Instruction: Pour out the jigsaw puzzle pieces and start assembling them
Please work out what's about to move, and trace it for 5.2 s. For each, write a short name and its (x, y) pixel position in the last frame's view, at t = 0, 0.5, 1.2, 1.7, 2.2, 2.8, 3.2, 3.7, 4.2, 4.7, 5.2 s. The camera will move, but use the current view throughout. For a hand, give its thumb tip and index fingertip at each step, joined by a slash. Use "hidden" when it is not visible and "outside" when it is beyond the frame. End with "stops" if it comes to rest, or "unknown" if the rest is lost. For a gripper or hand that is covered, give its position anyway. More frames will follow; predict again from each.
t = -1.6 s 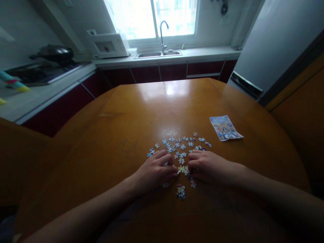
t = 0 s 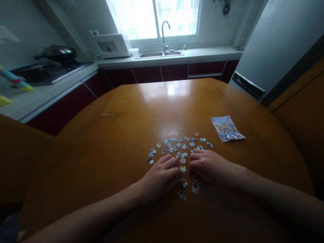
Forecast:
loose jigsaw puzzle pieces: (181, 157) (181, 157) (179, 158) (180, 158) (179, 159) (182, 165) (182, 167) (181, 168) stops
pink puzzle piece: (196, 190) (196, 190) (197, 190) (196, 189) (194, 195) stops
left hand: (184, 180)/(181, 179) (178, 191)/(181, 187) (189, 214)/(197, 193) (188, 215)/(198, 192) (185, 202)/(193, 193) (151, 152)/(154, 141) (167, 191)/(165, 157) (169, 152)/(172, 134) (160, 137)/(165, 132) (172, 149)/(174, 149) (173, 148)/(174, 149)
right hand: (192, 170)/(195, 176) (189, 174)/(190, 180) (197, 185)/(197, 184) (204, 178)/(207, 182) (200, 174)/(203, 180) (222, 124)/(213, 121) (202, 170)/(201, 147) (191, 138)/(186, 133) (199, 135)/(190, 134) (198, 134)/(190, 134) (196, 134)/(190, 134)

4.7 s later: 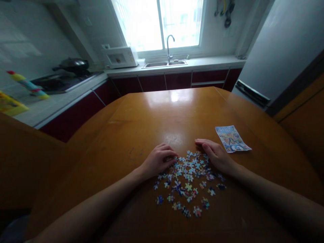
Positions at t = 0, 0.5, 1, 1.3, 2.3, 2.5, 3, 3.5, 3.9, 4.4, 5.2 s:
left hand: (177, 159)/(179, 159) (178, 159)/(179, 159) (178, 157)/(178, 155) (181, 141)/(183, 142) (180, 140)/(181, 140) (180, 139)/(180, 140) (179, 139)/(180, 139) (178, 137)/(179, 137) (178, 137)/(178, 138) (178, 138)/(179, 138) (176, 134)/(176, 139)
right hand: (203, 144)/(195, 144) (201, 145)/(195, 144) (198, 140)/(194, 146) (187, 131)/(185, 133) (187, 130)/(184, 131) (187, 130)/(184, 132) (188, 131)/(184, 132) (189, 130)/(185, 131) (190, 129)/(186, 131) (190, 129)/(186, 131) (185, 136)/(182, 137)

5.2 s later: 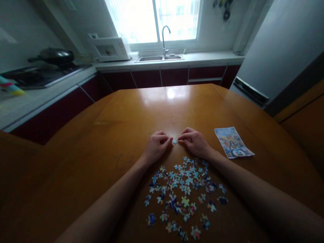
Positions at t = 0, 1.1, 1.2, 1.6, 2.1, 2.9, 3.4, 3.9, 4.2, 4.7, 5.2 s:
blue and purple puzzle piece: hidden hidden hidden (166, 177) (166, 177) hidden hidden (177, 140) (177, 141) stops
right hand: (182, 139)/(178, 141) (184, 138)/(180, 139) (184, 138)/(180, 139) (184, 138)/(180, 140) (171, 151)/(170, 153) (163, 177)/(164, 179) (168, 172)/(166, 175) (180, 141)/(178, 142) (179, 144)/(177, 145) stops

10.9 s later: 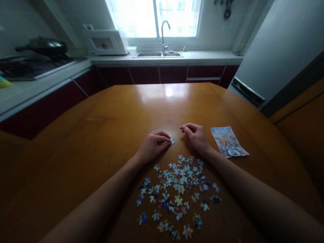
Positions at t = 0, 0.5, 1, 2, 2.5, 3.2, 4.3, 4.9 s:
right hand: (183, 127)/(180, 131) (187, 125)/(184, 128) (187, 125)/(184, 128) (209, 183)/(209, 190) (208, 192)/(205, 193) (211, 167)/(211, 170) (201, 167)/(200, 170) (208, 155)/(205, 158)

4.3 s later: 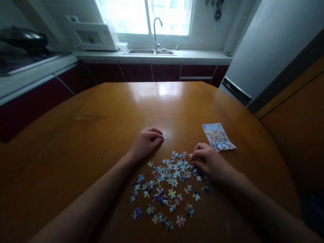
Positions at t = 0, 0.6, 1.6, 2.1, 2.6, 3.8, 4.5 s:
right hand: (193, 162)/(192, 164) (199, 150)/(196, 152) (204, 146)/(198, 146) (203, 147)/(197, 147) stops

